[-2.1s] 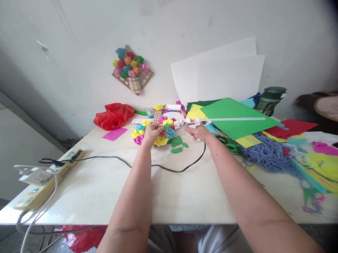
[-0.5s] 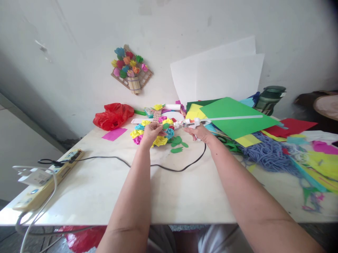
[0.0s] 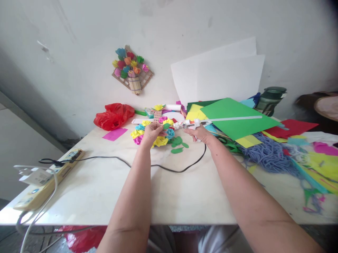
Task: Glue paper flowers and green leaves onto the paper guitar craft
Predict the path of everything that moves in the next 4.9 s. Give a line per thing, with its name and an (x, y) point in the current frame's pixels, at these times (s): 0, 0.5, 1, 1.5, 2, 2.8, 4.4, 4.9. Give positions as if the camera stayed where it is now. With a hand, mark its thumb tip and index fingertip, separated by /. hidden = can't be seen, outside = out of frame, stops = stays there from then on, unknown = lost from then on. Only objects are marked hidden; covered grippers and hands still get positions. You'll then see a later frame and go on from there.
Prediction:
paper guitar craft with flowers: (156, 121) (156, 121) (156, 121) (156, 121) (156, 121) (156, 121) (154, 116) (158, 111)
white hot glue gun: (194, 124) (192, 131) (191, 137) (188, 138) stops
green paper leaf: (166, 126) (164, 123) (166, 121) (168, 122) (170, 122) (172, 116) (169, 119) (169, 121)
left hand: (166, 125)/(163, 129) (163, 123)/(161, 127) (165, 122)/(164, 125) (166, 123)/(163, 128) (171, 124)/(168, 127) (144, 119)/(140, 118) (141, 120)/(135, 104) (140, 116)/(140, 97)

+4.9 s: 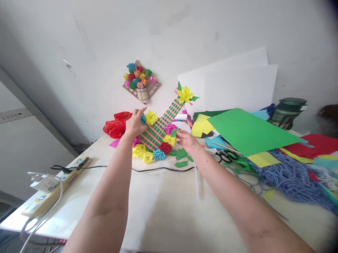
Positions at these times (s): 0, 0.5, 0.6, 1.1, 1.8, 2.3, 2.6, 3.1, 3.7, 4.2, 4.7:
paper guitar craft with flowers: (160, 130) (162, 131) (163, 131) (166, 134) (167, 135) (167, 135) stops
green paper leaf: (174, 133) (177, 121) (176, 119) (172, 117) (174, 117) (174, 118) (173, 118) (172, 119) stops
left hand: (145, 126)/(146, 108) (151, 126)/(154, 109) (152, 126)/(155, 110) (155, 127)/(159, 111) (156, 127)/(161, 112) (157, 127)/(161, 112) (157, 127)/(161, 112) (157, 128)/(161, 113) (153, 128)/(158, 113) (154, 130)/(159, 113) (164, 117)/(168, 111)
right hand: (177, 132)/(179, 132) (180, 119)/(182, 120) (179, 117)/(181, 118) (175, 115)/(176, 116) (177, 116)/(176, 116) (176, 116)/(176, 117) (175, 117)/(175, 118) (175, 119)/(174, 120) (190, 120)/(195, 121) (180, 126)/(183, 126) (180, 127)/(184, 126)

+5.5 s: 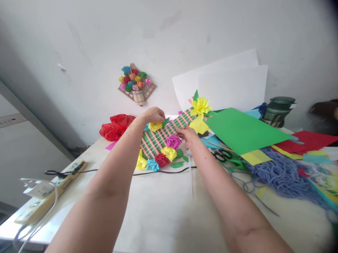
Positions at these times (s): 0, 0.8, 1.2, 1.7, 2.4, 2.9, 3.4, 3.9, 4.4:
paper guitar craft with flowers: (160, 139) (160, 140) (160, 139) (160, 139) (163, 138) (170, 129) (174, 122) stops
green paper leaf: (165, 122) (165, 122) (165, 122) (165, 122) (168, 123) (178, 119) (187, 113) stops
left hand: (162, 120)/(164, 121) (161, 121)/(163, 121) (162, 121)/(164, 121) (162, 122)/(164, 122) (151, 113)/(151, 106) (140, 125)/(134, 124) unknown
right hand: (174, 128)/(178, 128) (174, 128)/(179, 128) (175, 128)/(178, 128) (174, 128)/(178, 128) (177, 127)/(182, 129) (184, 123)/(188, 124) (193, 118)/(195, 124) (195, 118)/(196, 123) (193, 119)/(193, 124)

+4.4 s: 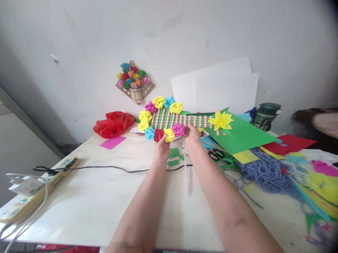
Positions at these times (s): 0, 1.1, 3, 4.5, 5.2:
paper guitar craft with flowers: (171, 121) (167, 121) (159, 125) (163, 128) (162, 128)
green paper leaf: (185, 112) (181, 113) (166, 112) (174, 116) (173, 115)
left hand: (166, 135)/(162, 130) (156, 133)/(156, 131) (142, 138)/(140, 139) stops
right hand: (190, 119)/(190, 124) (186, 119)/(187, 124) (180, 121)/(180, 128) (173, 117)/(175, 118) (173, 116)/(174, 118)

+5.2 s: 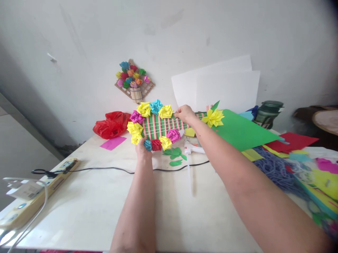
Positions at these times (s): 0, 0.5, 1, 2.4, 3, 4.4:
green paper leaf: (175, 115) (175, 116) (175, 116) (166, 110) hidden (175, 115)
right hand: (174, 116)/(176, 117) (175, 115)/(175, 118) (176, 117)/(177, 119) (179, 117)/(179, 124) (180, 113)/(182, 114) (175, 112)/(176, 114)

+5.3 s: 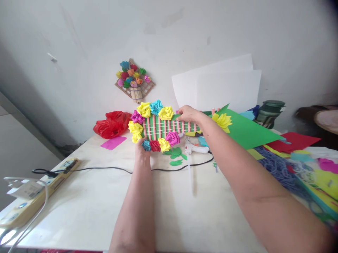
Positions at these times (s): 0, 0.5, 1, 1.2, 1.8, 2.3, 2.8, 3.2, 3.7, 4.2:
paper guitar craft with flowers: (164, 128) (164, 130) (156, 130) (152, 129) (152, 131) (153, 132) (152, 134) stops
green paper leaf: (176, 117) (178, 121) (172, 122) (167, 122) (165, 123) stops
left hand: (145, 138)/(143, 137) (145, 138)/(142, 137) (136, 137)/(131, 135) (132, 136)/(125, 134) (134, 127)/(120, 111) (148, 123)/(156, 111) (148, 124)/(154, 117) (156, 126)/(164, 118) (157, 127)/(162, 123) (158, 127)/(163, 124)
right hand: (177, 121)/(178, 121) (179, 130)/(175, 124) (173, 128)/(169, 125) (169, 127)/(165, 124) (169, 127)/(163, 123) (169, 127)/(161, 122) (167, 129)/(160, 125) (164, 128)/(163, 126) (163, 126)/(163, 124) (161, 125)/(161, 125)

